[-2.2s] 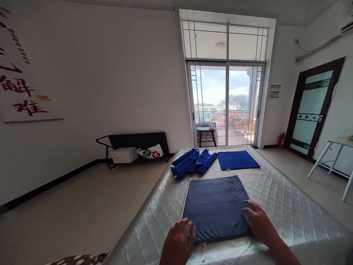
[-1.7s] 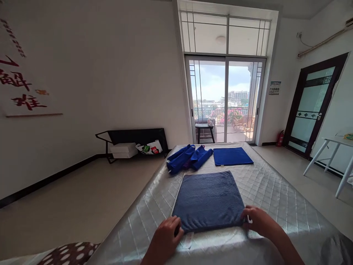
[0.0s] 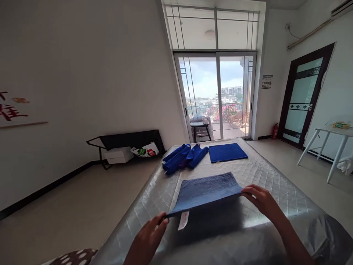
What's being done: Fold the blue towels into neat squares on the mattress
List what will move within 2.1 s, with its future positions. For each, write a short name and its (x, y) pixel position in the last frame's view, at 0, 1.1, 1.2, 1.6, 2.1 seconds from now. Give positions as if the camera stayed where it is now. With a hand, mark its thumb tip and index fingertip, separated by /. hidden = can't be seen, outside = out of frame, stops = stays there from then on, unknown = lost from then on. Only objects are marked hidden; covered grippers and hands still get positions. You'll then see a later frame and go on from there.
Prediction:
gray-blue folded towel: (206, 191) (238, 185) (236, 172) (226, 127) (226, 149)
left hand: (160, 226)/(167, 220) (201, 159)/(201, 161) (204, 149)/(204, 151) (207, 126)/(207, 126) (211, 162)/(213, 164)
right hand: (243, 193)/(240, 192) (263, 150)/(258, 152) (258, 140)/(253, 143) (249, 121)/(245, 121) (247, 157)/(244, 156)

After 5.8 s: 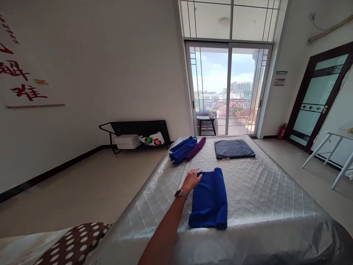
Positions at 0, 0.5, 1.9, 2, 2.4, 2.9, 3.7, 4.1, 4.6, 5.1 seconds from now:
bright blue towel: (210, 197) (210, 203) (222, 187) (219, 181) (220, 187) (216, 184) (217, 186) (216, 189) (215, 192) (212, 192)
left hand: (203, 176)/(203, 171) (201, 175)/(206, 173) (169, 156)/(170, 156) (161, 152)/(161, 152) (122, 151)/(127, 148) (152, 149)/(154, 149) (158, 207)/(162, 207) (153, 218)/(156, 216) (155, 213)/(156, 208) (214, 174)/(215, 169)

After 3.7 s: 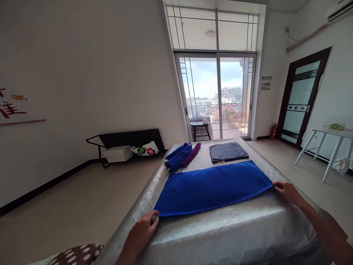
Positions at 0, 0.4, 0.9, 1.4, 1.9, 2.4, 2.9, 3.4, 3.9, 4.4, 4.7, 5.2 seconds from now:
bright blue towel: (214, 188) (213, 192) (213, 195) (210, 196) stops
left hand: (156, 216)/(160, 216) (151, 228)/(154, 226) (153, 223)/(154, 218) (210, 178)/(211, 173) (191, 179)/(189, 174) (175, 181)/(171, 177) stops
right hand: (273, 184)/(270, 187) (274, 192)/(272, 195) (272, 196)/(271, 198) (214, 177)/(212, 173) (221, 174)/(222, 168) (246, 168)/(248, 164) (242, 167)/(243, 163) (207, 177)/(209, 171) (247, 168)/(249, 163) (225, 169)/(226, 164) (203, 178)/(206, 172) (245, 167)/(247, 164)

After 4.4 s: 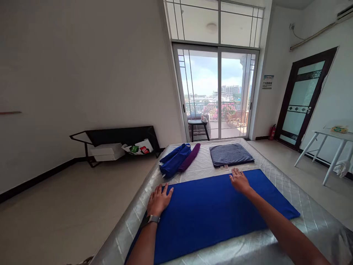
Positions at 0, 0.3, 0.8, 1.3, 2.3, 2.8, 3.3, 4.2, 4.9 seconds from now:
right hand: (230, 175)/(231, 169) (205, 186)/(208, 178) (252, 173)/(254, 169) (220, 181)/(222, 172) (255, 181)/(256, 173) (208, 211)/(211, 196) (276, 198)/(278, 188) (226, 182)/(228, 174) (248, 172)/(250, 167)

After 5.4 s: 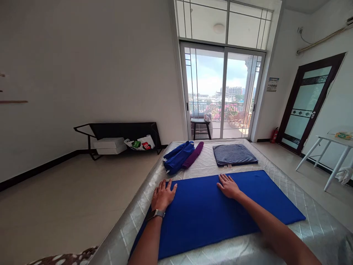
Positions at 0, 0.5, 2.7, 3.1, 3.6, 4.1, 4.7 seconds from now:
left hand: (168, 191)/(169, 182) (174, 185)/(169, 179) unknown
right hand: (217, 182)/(218, 175) (255, 174)/(257, 169) (258, 174)/(258, 169) (258, 175)/(259, 170) (231, 174)/(231, 167) (219, 183)/(222, 175) (240, 186)/(239, 176)

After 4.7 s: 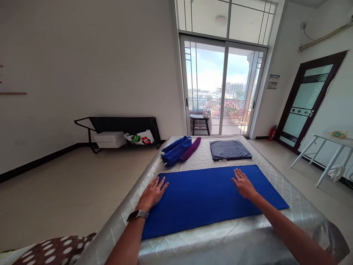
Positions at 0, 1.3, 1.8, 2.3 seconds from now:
bright blue towel: (210, 197) (209, 193) (214, 191) (202, 189)
right hand: (232, 178)/(233, 170) (283, 198)/(285, 205) (280, 198)/(283, 205) (254, 196)/(253, 200)

